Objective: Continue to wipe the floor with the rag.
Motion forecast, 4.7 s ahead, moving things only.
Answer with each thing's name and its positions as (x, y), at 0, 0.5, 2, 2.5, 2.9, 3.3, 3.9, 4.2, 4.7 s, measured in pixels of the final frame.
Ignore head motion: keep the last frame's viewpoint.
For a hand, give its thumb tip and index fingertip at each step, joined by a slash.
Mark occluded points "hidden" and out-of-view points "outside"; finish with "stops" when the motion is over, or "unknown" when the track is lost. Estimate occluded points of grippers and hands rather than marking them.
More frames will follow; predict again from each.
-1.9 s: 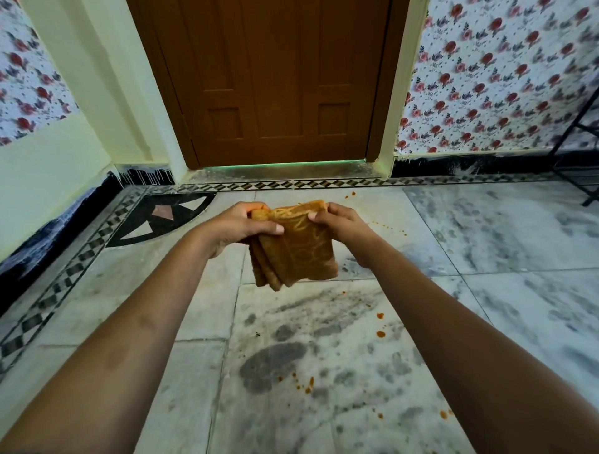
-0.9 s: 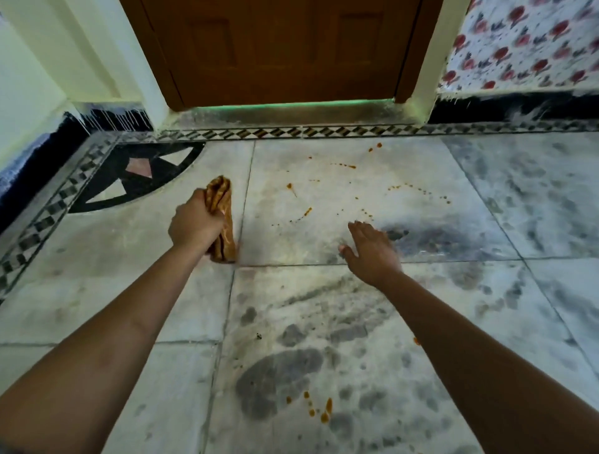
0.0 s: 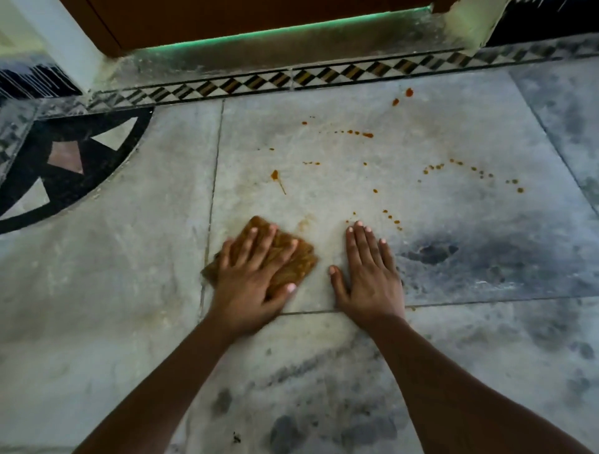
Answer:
brown patterned rag: (262, 256) (255, 252) (237, 187) (251, 179) (297, 205) (311, 191) (308, 162) (277, 134) (297, 131)
left hand: (294, 280)/(291, 236) (285, 258)/(281, 229) (260, 180)/(245, 159) (276, 172)/(262, 153) (324, 211)/(319, 181) (345, 195)/(337, 164) (340, 160)/(331, 134) (305, 121)/(283, 108) (326, 124)/(303, 106)
right hand: (333, 264)/(352, 228) (333, 265)/(353, 230) (334, 264)/(354, 228) (334, 265)/(353, 229) (332, 265)/(352, 230) (339, 263)/(354, 225) (438, 233)/(467, 204) stops

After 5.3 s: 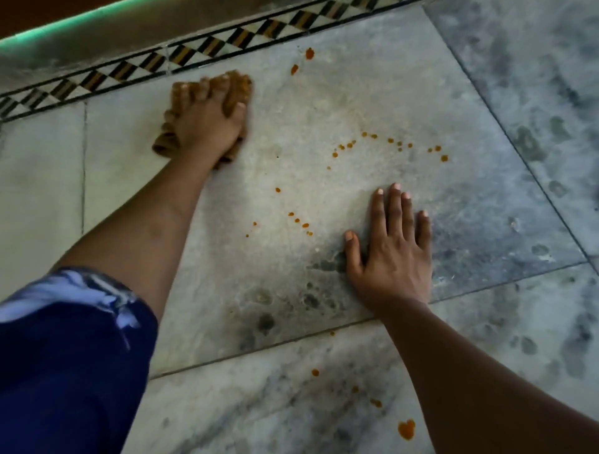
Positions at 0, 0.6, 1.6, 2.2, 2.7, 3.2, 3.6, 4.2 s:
brown patterned rag: (207, 114) (250, 83) (287, 60) (325, 108) (335, 102) (356, 134) (327, 119) (369, 147)
left hand: (242, 103)/(223, 78) (291, 75)/(271, 50) (330, 55)/(311, 25) (356, 115)/(356, 81) (374, 106)/(369, 74) (390, 146)/(386, 101) (362, 125)/(357, 89) (420, 152)/(406, 117)
right hand: (351, 231)/(383, 187) (351, 230)/(383, 188) (351, 232)/(383, 191) (351, 232)/(382, 192) (351, 233)/(383, 194) (350, 231)/(386, 187) (352, 229)/(389, 186) (434, 229)/(491, 189)

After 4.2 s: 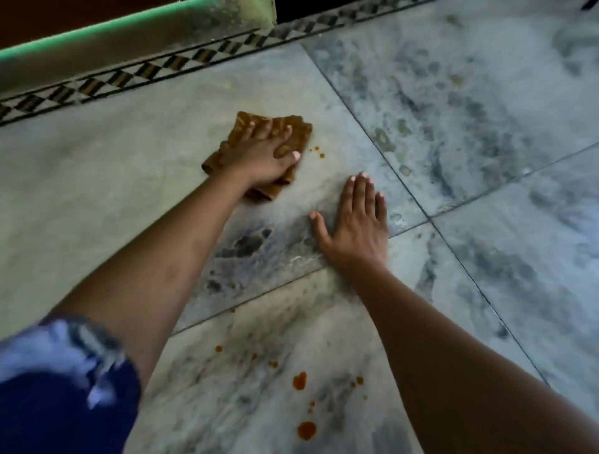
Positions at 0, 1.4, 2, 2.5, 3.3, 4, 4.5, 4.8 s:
brown patterned rag: (261, 153) (250, 108) (229, 150) (210, 221) (101, 255) (110, 294) (99, 226) (151, 291)
left hand: (299, 152)/(289, 128) (270, 105)/(256, 85) (251, 149)/(237, 123) (232, 216)/(216, 184) (124, 252)/(93, 228) (141, 284)/(104, 261) (131, 217)/(97, 197) (192, 282)/(165, 252)
right hand: (314, 211)/(354, 175) (319, 210)/(357, 173) (318, 215)/(356, 178) (310, 220)/(342, 185) (289, 243)/(314, 200) stops

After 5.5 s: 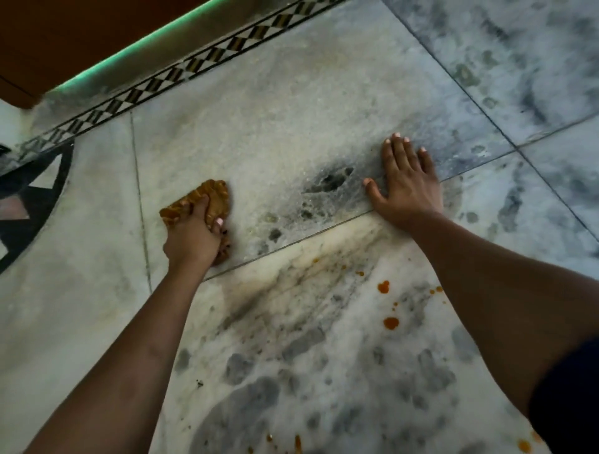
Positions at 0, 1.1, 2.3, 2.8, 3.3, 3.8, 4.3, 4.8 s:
brown patterned rag: (198, 215) (146, 438) (214, 377) (189, 406) (182, 399) (243, 415) (258, 437) (295, 385)
left hand: (218, 217)/(202, 195) (130, 416)/(130, 398) (259, 372)/(234, 331) (238, 390)/(208, 350) (223, 380)/(196, 346) (285, 414)/(268, 366) outside/(280, 395) (339, 423)/(330, 361)
right hand: (369, 181)/(390, 141) (336, 380)/(322, 309) (390, 388)/(417, 305) (390, 392)/(413, 303) (386, 375)/(412, 302) (391, 386)/(413, 302) (390, 383)/(413, 304) (468, 361)/(505, 296)

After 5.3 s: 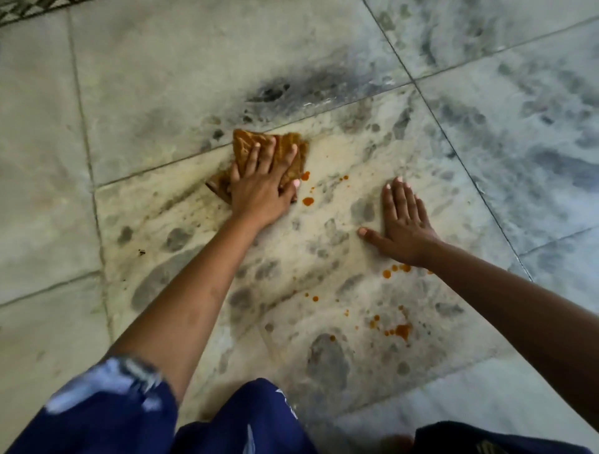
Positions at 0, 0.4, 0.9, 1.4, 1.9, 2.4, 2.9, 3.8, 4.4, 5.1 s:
brown patterned rag: (262, 167) (235, 150) (255, 171) (249, 198) (298, 216) (348, 191) (355, 172) (363, 169) (395, 175) (373, 180)
left hand: (298, 178)/(292, 145) (272, 147)/(257, 121) (292, 170)/(270, 137) (283, 190)/(265, 161) (330, 240)/(320, 197) (384, 215)/(382, 177) (393, 187)/(385, 150) (390, 173)/(391, 143) (427, 196)/(426, 158) (403, 195)/(404, 157)
right hand: (359, 227)/(387, 183) (359, 227)/(387, 182) (358, 226)/(389, 181) (359, 225)/(390, 181) (403, 210)/(424, 170) (420, 208)/(438, 172) (420, 208)/(439, 172) (421, 206)/(440, 172) (479, 223)/(502, 188) (481, 225)/(505, 188)

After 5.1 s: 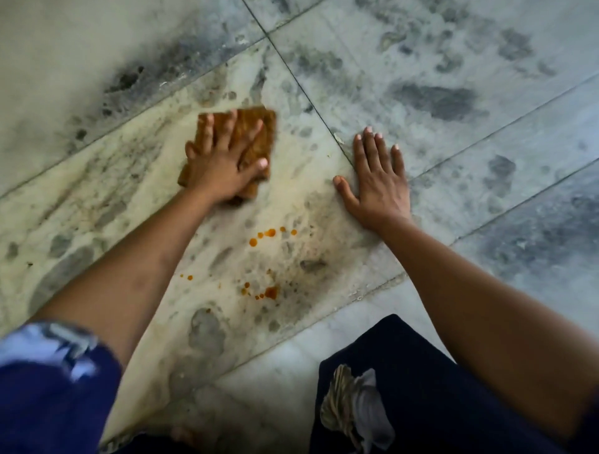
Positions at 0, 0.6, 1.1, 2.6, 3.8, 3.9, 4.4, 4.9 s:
brown patterned rag: (230, 151) (225, 227) (268, 259) (179, 234) (127, 321) (98, 329) (140, 248) (172, 286)
left hand: (265, 159)/(258, 119) (256, 245)/(249, 203) (299, 289)/(298, 246) (214, 232)/(192, 201) (155, 317)/(134, 290) (123, 318)/(97, 297) (175, 242)/(150, 217) (208, 284)/(188, 256)
right hand: (339, 175)/(362, 132) (346, 214)/(359, 174) (348, 211)/(358, 173) (283, 212)/(290, 174) (230, 246)/(230, 207) stops

